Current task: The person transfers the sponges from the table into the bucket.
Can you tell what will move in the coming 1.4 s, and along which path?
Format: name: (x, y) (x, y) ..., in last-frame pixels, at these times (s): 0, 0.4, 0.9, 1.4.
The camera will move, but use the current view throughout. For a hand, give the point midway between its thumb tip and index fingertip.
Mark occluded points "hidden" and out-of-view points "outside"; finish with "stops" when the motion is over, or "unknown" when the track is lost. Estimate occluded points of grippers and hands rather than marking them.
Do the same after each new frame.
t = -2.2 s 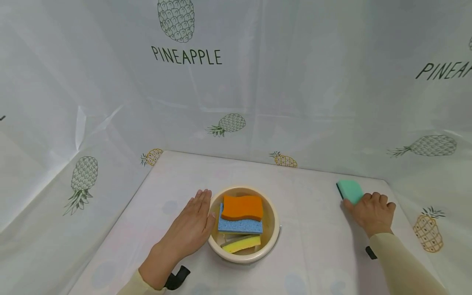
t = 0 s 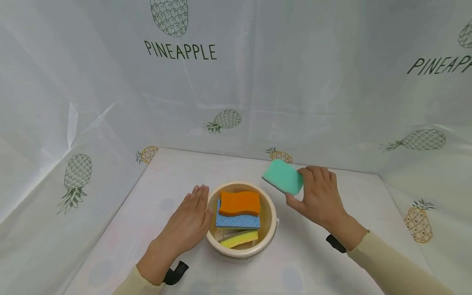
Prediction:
mint green sponge: (283, 177) (255, 200) (240, 226) (239, 228)
right hand: (299, 186) (271, 206) (253, 230) (252, 231)

